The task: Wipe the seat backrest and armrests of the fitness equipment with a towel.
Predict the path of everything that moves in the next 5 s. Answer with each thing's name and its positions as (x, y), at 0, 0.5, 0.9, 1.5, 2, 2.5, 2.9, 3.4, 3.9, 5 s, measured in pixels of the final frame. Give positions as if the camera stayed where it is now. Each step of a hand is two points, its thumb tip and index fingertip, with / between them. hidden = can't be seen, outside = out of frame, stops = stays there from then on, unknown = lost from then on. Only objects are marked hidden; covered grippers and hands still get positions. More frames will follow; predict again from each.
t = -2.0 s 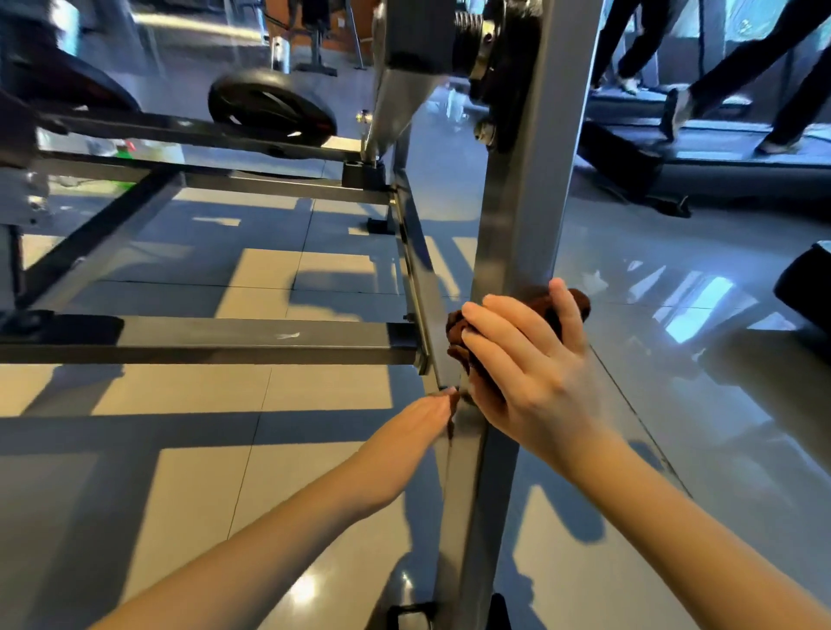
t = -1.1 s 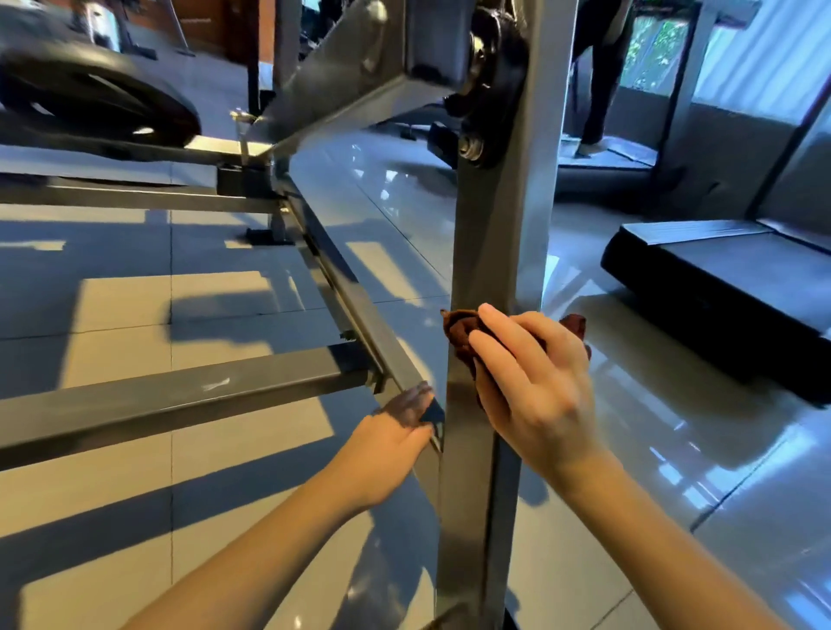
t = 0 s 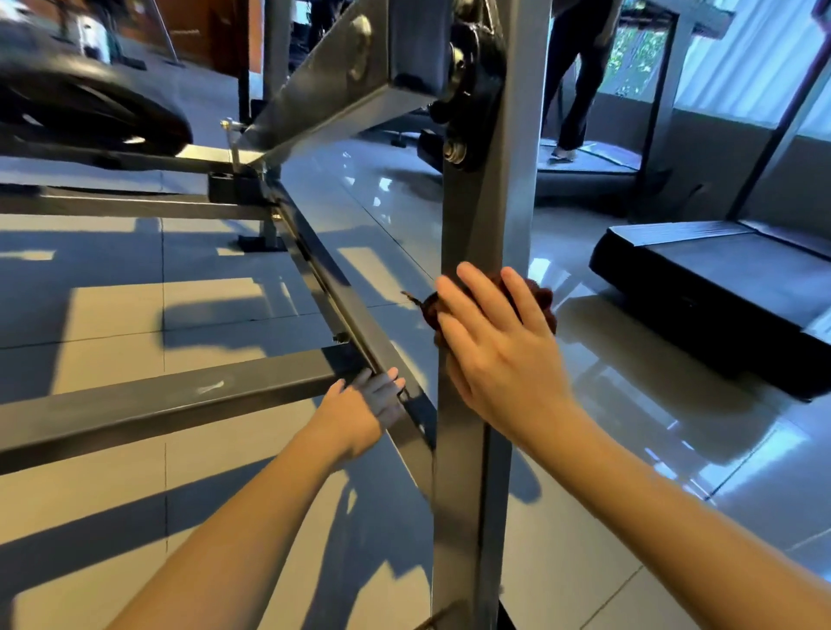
brown towel: (488, 309) (491, 352) (487, 324) (485, 369) (480, 345) (486, 291) (487, 313) (484, 289) (485, 331) (482, 290)
right hand: (449, 333)/(452, 305) (464, 389)/(449, 351) (458, 352)/(452, 323) (474, 415)/(461, 371) (466, 375)/(454, 335) (459, 319)/(455, 289) (457, 340)/(454, 309) (459, 312)/(454, 288) (454, 371)/(451, 330) (454, 320)/(457, 290)

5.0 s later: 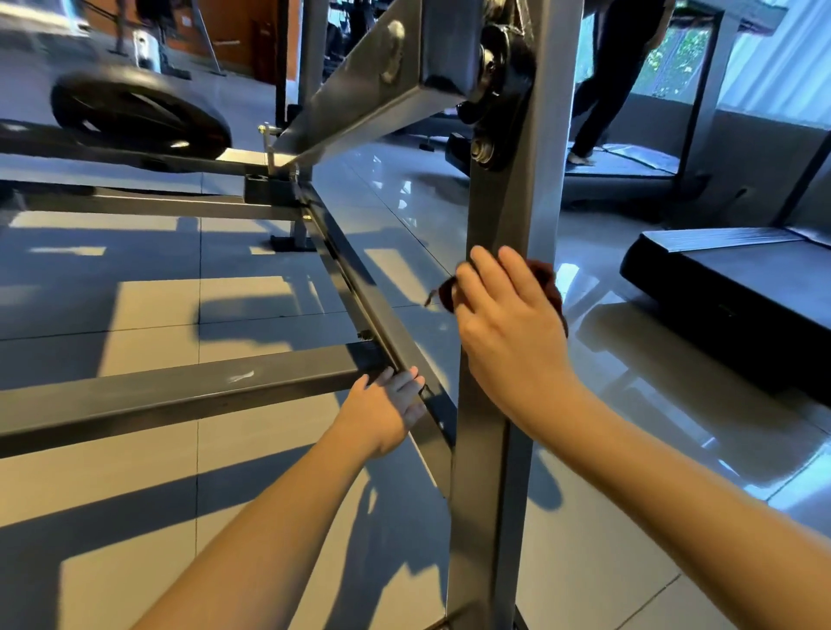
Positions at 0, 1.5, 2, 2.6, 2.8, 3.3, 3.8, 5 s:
brown towel: (506, 288) (493, 216) (501, 247) (498, 363) (496, 385) (500, 417) (481, 486) (262, 366)
left hand: (422, 401)/(421, 374) (419, 400)/(422, 373) (419, 403)/(421, 374) (421, 403)/(422, 373) (420, 399)/(423, 372) (419, 403)/(421, 371) (405, 409)/(410, 378) (181, 389)/(172, 347)
right hand: (478, 318)/(481, 289) (472, 262)/(483, 253) (469, 290)/(476, 262) (473, 405)/(464, 361) (480, 432)/(467, 384) (474, 463)/(461, 420) (454, 539)/(451, 515) (229, 366)/(226, 345)

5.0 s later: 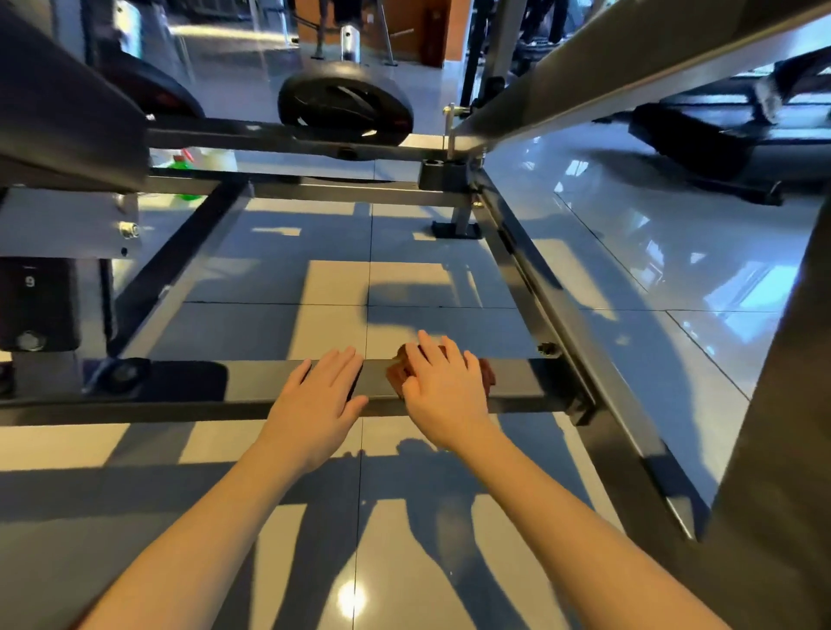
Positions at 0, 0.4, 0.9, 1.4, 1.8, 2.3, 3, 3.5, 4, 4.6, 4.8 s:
brown towel: (439, 372) (421, 372) (426, 373) (482, 364) (493, 365) (447, 373) (424, 371) (358, 366) (366, 367) (442, 362) (435, 366)
left hand: (366, 385)/(360, 340) (371, 387)/(357, 339) (367, 391)/(345, 353) (367, 388)/(350, 339) (367, 387)/(348, 339) (369, 386)/(346, 343) (301, 384)/(288, 342) (291, 401)/(279, 366) (300, 385)/(284, 340) (366, 385)/(355, 338) (362, 395)/(347, 367)
right hand: (409, 368)/(406, 343) (380, 372)/(379, 350) (400, 370)/(397, 352) (457, 343)/(460, 350) (471, 347)/(475, 358) (411, 373)/(417, 366) (390, 375)/(395, 363) (321, 368)/(330, 359) (333, 366)/(335, 351) (420, 355)/(422, 364) (415, 363)/(415, 364)

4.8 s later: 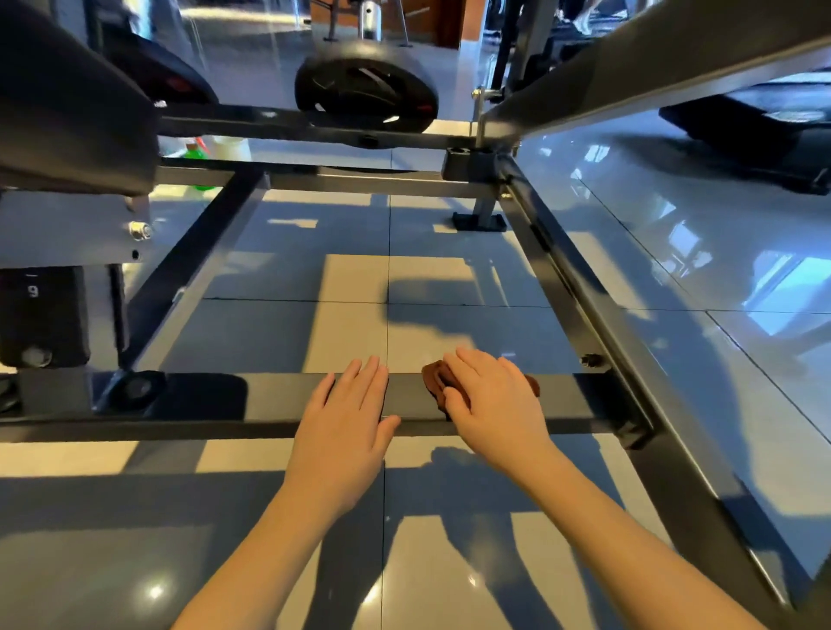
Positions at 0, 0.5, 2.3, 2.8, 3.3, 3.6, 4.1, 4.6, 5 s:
brown towel: (473, 383) (499, 380) outside outside outside outside outside outside outside
right hand: (452, 381)/(450, 380) (476, 372)/(475, 357) outside outside outside outside outside outside outside

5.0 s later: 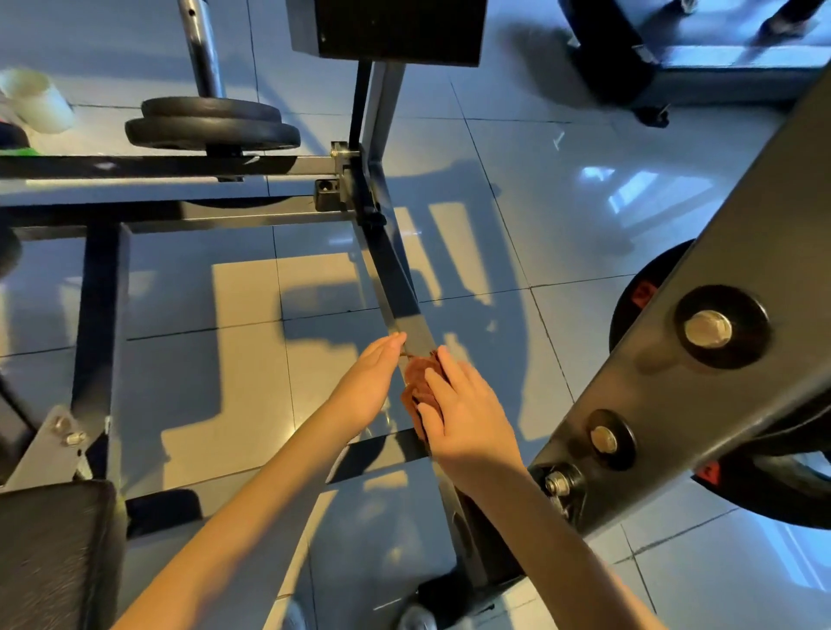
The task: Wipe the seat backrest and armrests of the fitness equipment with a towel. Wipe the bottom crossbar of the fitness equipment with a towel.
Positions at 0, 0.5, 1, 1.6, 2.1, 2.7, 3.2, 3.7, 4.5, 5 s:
brown towel: (423, 390) (415, 357) (419, 387) (421, 381) (448, 456) (454, 466) (488, 503) (496, 521) outside hidden
left hand: (396, 336)/(405, 327) (392, 319)/(397, 309) (392, 316)/(398, 309) (402, 338)/(401, 320) (409, 372)/(414, 351) (425, 406)/(425, 381) (435, 445)/(432, 408) (453, 506)/(449, 461) outside unknown
right hand: (419, 384)/(417, 353) (414, 367)/(411, 339) (423, 403)/(419, 383) (424, 389)/(423, 353) (455, 486)/(444, 454) (462, 494)/(463, 444) (464, 548)/(457, 505) (482, 588)/(477, 553) outside unknown

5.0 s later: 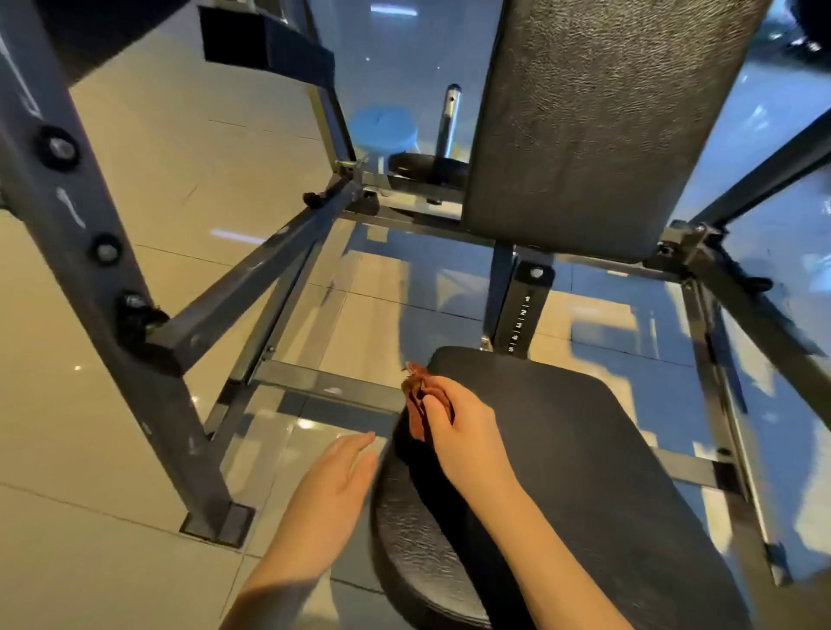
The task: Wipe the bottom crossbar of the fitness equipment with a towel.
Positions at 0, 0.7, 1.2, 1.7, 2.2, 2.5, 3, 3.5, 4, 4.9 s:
brown towel: (423, 401) (324, 397) (355, 400) (352, 393) (348, 387) (343, 390) (363, 384) (377, 384) (340, 379) (328, 374)
left hand: (374, 447)/(383, 426) (293, 413)/(301, 402) (326, 401)/(330, 387) (313, 412)/(325, 381) (303, 398)/(317, 372) (304, 396)/(318, 368) (303, 397)/(318, 372) (302, 407)/(316, 380) (301, 409)/(316, 378) (292, 408)/(307, 377)
right hand: (430, 396)/(415, 378) (333, 387)/(326, 385) (359, 400)/(360, 393) (338, 401)/(351, 387) (346, 396)/(356, 382) (331, 400)/(340, 381) (365, 383)/(372, 364) (370, 386)/(385, 379) (328, 392)/(345, 370) (323, 378)/(329, 377)

